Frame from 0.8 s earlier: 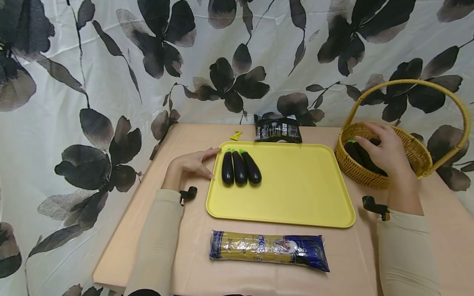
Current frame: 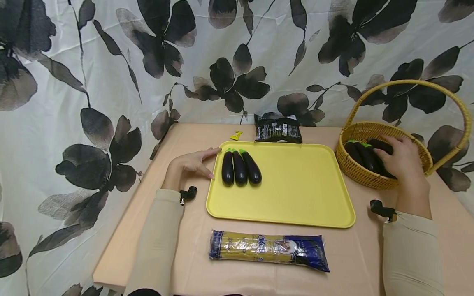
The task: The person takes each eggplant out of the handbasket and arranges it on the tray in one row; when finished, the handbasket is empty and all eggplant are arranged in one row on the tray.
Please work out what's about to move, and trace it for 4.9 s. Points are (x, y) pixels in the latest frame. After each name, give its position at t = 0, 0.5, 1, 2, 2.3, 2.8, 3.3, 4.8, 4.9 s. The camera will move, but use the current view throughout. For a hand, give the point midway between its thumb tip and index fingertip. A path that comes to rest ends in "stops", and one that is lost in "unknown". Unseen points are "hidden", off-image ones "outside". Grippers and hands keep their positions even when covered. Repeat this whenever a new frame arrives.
long eggplant with purple stem: (384, 147) (382, 148) (385, 150) (384, 135) (382, 134) (369, 131) (348, 130) (288, 158) (284, 160)
right hand: (382, 139) (382, 144) (387, 150) (392, 133) (386, 132) (368, 136) (347, 133) (283, 158) (279, 160)

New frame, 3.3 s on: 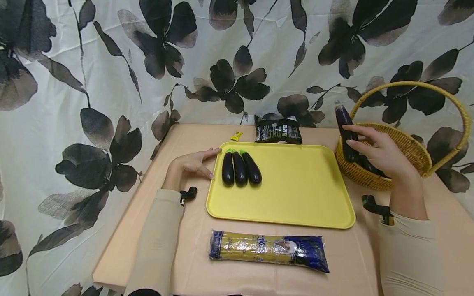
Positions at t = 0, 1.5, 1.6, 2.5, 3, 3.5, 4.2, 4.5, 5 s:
long eggplant with purple stem: (347, 132) (287, 159) (283, 161) (270, 169) (267, 169) stops
right hand: (347, 135) (282, 159) (279, 161) (264, 168) (261, 167) (259, 168) (267, 157) (286, 142) (316, 130)

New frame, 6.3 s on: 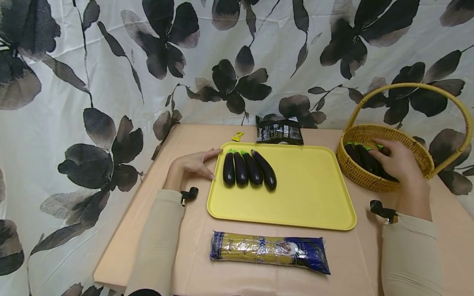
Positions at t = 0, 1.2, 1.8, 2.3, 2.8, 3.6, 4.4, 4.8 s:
dark eggplant with green stem: (380, 167) (380, 162) (380, 162) (380, 155) (379, 145) (365, 135) (327, 141) (312, 146)
right hand: (372, 143) (378, 157) (380, 157) (383, 148) (384, 137) (368, 130) (328, 137) (313, 142)

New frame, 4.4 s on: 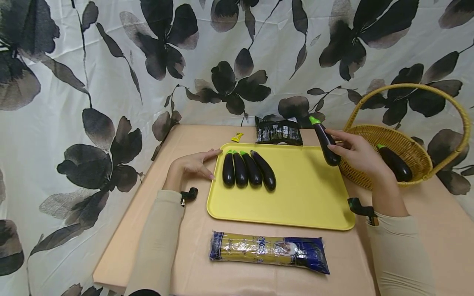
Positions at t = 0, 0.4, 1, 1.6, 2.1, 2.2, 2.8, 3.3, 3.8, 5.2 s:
dark eggplant with green stem: (326, 142) (311, 148) (294, 161) (285, 170) (283, 171) stops
right hand: (327, 138) (312, 143) (292, 156) (281, 164) (278, 166) (277, 167) (274, 168) (288, 152) (315, 133) (365, 136)

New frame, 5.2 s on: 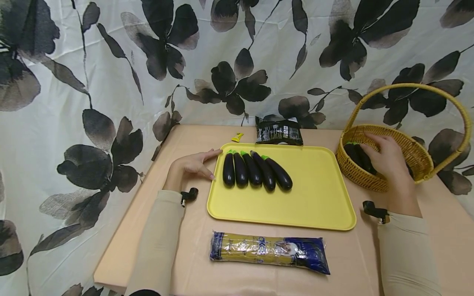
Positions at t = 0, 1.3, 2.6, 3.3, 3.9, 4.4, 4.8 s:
dark eggplant with green stem: (365, 160) (367, 153) (364, 136) (340, 140) (321, 148) (308, 154) (300, 162)
right hand: (366, 136) (367, 147) (365, 130) (342, 136) (321, 144) (307, 150) (299, 158)

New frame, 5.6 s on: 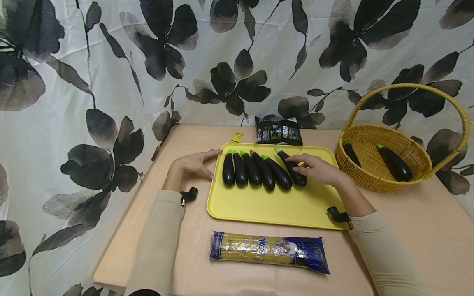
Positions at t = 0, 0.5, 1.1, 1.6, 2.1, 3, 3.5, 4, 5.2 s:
dark eggplant with green stem: (352, 154) (352, 154) (352, 154) (352, 154) (352, 154) (352, 154) (354, 155) (353, 153) (362, 137)
right hand: (290, 164) (286, 167) (295, 152) (324, 132) (343, 128) (357, 138) (353, 145) (351, 146) (359, 127)

